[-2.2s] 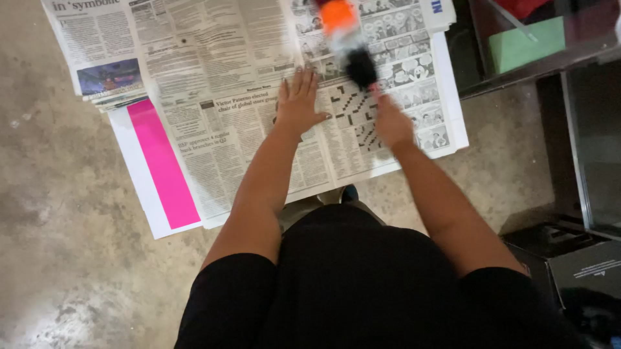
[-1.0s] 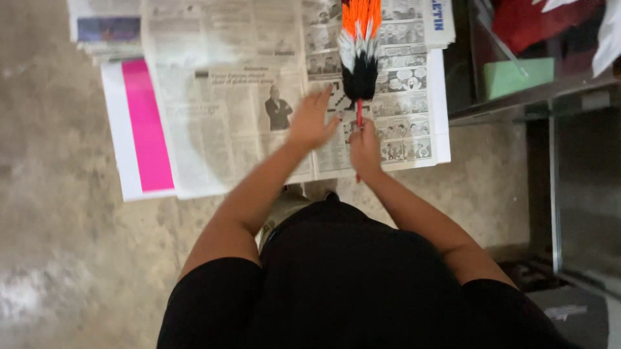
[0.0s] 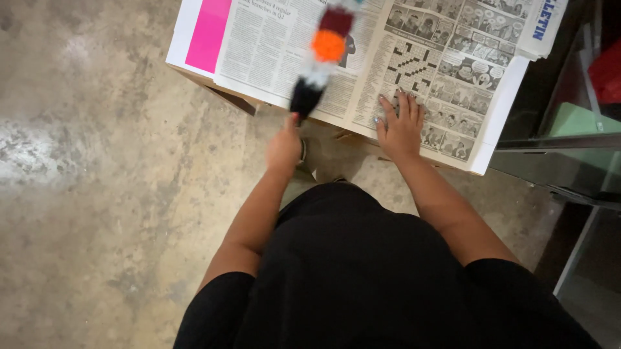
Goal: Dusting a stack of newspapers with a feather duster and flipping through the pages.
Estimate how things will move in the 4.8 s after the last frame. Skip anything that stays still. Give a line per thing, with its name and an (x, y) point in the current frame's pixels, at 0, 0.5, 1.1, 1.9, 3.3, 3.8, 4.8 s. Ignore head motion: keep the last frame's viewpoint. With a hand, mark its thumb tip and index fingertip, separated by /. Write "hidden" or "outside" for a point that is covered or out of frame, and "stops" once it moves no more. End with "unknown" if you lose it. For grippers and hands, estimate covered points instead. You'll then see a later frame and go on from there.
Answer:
multicolored feather duster: (319, 70) (329, 69) (265, 24) outside outside outside outside
open newspaper: (371, 44) (371, 44) (371, 44) (371, 44) (371, 44) (371, 44) (401, 17)
left hand: (293, 131)/(294, 122) (301, 132)/(296, 125) (266, 104)/(258, 82) (308, 34)/(305, 18) (229, 36)/(205, 11) (391, 65)/(394, 30) (400, 77)/(402, 37)
right hand: (378, 119)/(380, 97) (381, 120)/(383, 99) (382, 122)/(385, 100) (380, 128)/(382, 106) (401, 114)/(410, 98) (488, 74)/(498, 82) (519, 63)/(524, 58)

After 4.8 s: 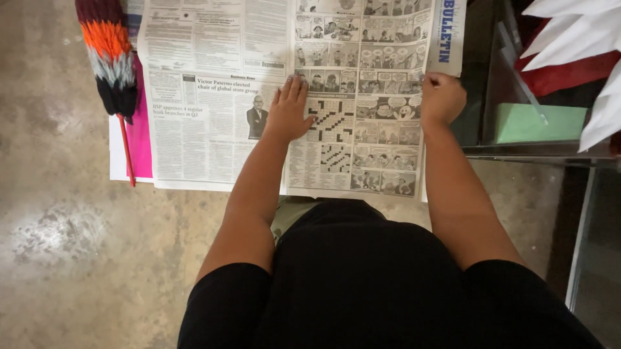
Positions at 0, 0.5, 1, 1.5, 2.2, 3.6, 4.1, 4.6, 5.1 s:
multicolored feather duster: (114, 70) (114, 70) (114, 70) (114, 70) (114, 70) (114, 70) (115, 69) (249, 101) (331, 149)
open newspaper: (291, 70) (294, 72) (292, 76) (272, 87) (290, 89) (292, 103) stops
left hand: (314, 120)/(304, 83) (316, 116)/(306, 80) (312, 119)/(302, 79) (263, 68)/(259, 60) (180, 81)/(173, 76) (241, 150)/(232, 120) (146, 121)/(137, 109) (283, 144)/(287, 137) (310, 182)/(305, 158)
right hand: (425, 81)/(428, 76) (437, 77)/(436, 74) (425, 57)/(431, 56) (278, 43)/(278, 41) (293, 106)/(298, 85) (273, 152)/(283, 125) (277, 163)/(284, 136) (286, 175)/(283, 163) (348, 207)/(352, 200)

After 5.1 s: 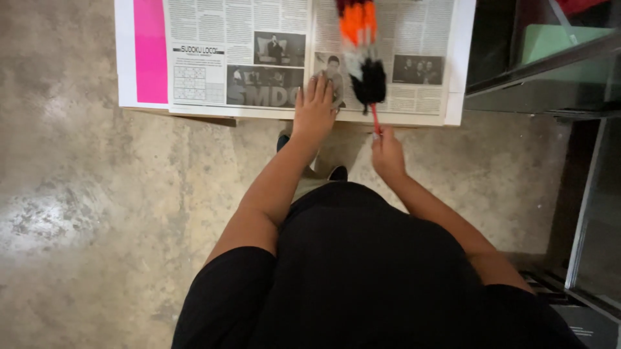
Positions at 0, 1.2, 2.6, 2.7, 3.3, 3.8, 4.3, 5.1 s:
multicolored feather duster: (364, 56) (449, 63) outside outside outside outside (265, 23) (253, 76)
left hand: (334, 112)/(329, 84) (321, 102)/(330, 77) (326, 38)/outside (327, 38)/outside (325, 38)/outside (329, 33)/outside (276, 101)/(276, 92) (243, 149)/(238, 138)
right hand: (376, 136)/(378, 132) (427, 143)/(430, 137) (383, 20)/(382, 13) (406, 27)/(408, 30) (411, 40)/(421, 25) (344, 43)/(348, 33) (322, 102)/(318, 81) (315, 119)/(307, 105)

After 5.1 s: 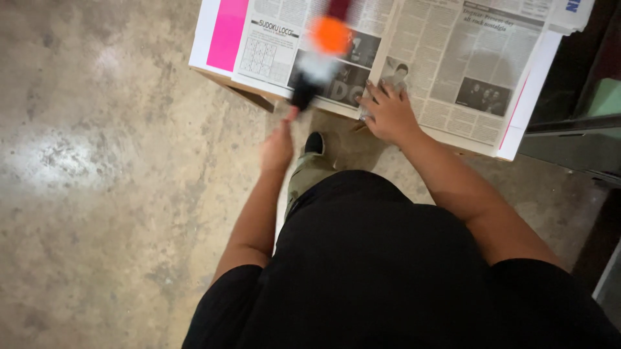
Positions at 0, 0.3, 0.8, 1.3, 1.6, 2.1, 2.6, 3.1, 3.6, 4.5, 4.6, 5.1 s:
multicolored feather duster: (317, 64) (297, 68) outside outside outside (403, 14) outside outside stops
open newspaper: (383, 47) (383, 47) (383, 47) (383, 47) (383, 47) (383, 47) (391, 60) (407, 56) (410, 53) (414, 39) (413, 34) (398, 52)
left hand: (288, 133)/(286, 121) (269, 138)/(268, 123) (329, 66)/(335, 49) (282, 15)/(282, 1) outside (338, 79)/(341, 73) (304, 71)/(305, 59) (236, 36)/(233, 26) (316, 58)/(314, 30) outside outside outside
right hand: (367, 119)/(362, 103) (369, 120)/(361, 101) (369, 120)/(359, 100) (368, 121)/(359, 100) (372, 122)/(364, 102) (443, 91)/(456, 80) (504, 119)/(516, 126) (522, 121)/(542, 123) (534, 123)/(542, 122) (417, 16)/(410, 19) (377, 23)/(375, 24) (411, 40)/(423, 5)

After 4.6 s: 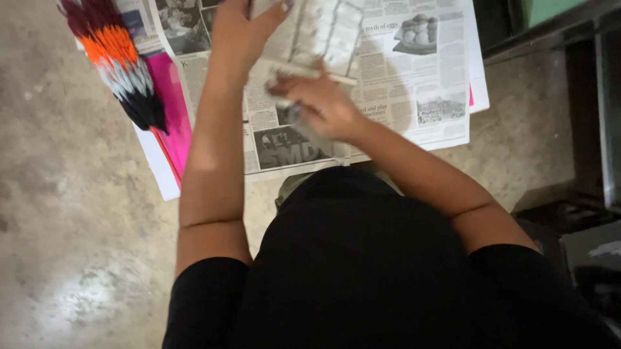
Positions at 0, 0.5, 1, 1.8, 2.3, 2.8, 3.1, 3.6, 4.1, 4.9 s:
multicolored feather duster: (127, 80) (127, 80) (127, 80) (127, 80) (115, 75) (220, 50) (333, 57) (443, 98) (414, 110) outside
open newspaper: (325, 60) (318, 68) (311, 62) (317, 60) (330, 62) stops
left hand: (280, 11)/outside (176, 80)/(175, 79) (164, 72)/(162, 65) (168, 73)/(167, 70) (166, 124)/(129, 123) (264, 94)/(259, 91) (348, 128)/(339, 105) (350, 141)/(344, 103) (355, 135)/(345, 98) (336, 80)/(320, 23)
right hand: (284, 107)/(283, 106) (325, 73)/(319, 38) (302, 74)/(298, 40) (304, 68)/(299, 37) (321, 103)/(318, 73) (284, 140)/(285, 108) (354, 131)/(350, 121) (439, 166)/(444, 160) (435, 167)/(438, 165) (404, 57)/(408, 47)

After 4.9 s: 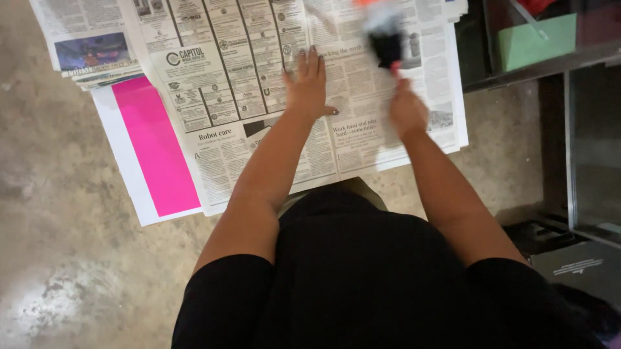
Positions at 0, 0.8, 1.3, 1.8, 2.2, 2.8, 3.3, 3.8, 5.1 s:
multicolored feather duster: (383, 27) (416, 30) (485, 70) (327, 105) (298, 166) (303, 177) (283, 155) (278, 125) (213, 110)
left hand: (334, 113)/(319, 57) (336, 116)/(323, 60) (342, 117)/(328, 61) (346, 167)/(345, 154) (290, 228)/(287, 224) (286, 236)/(282, 234) (280, 226)/(270, 212) (256, 199)/(253, 186) (209, 187)/(205, 177)
right hand: (401, 91)/(405, 80) (424, 78)/(420, 85) (456, 133)/(457, 130) (348, 187)/(344, 177) (346, 183)/(330, 163) (346, 182)/(332, 164) (348, 184)/(334, 167) (350, 187)/(336, 167) (351, 189)/(337, 170)

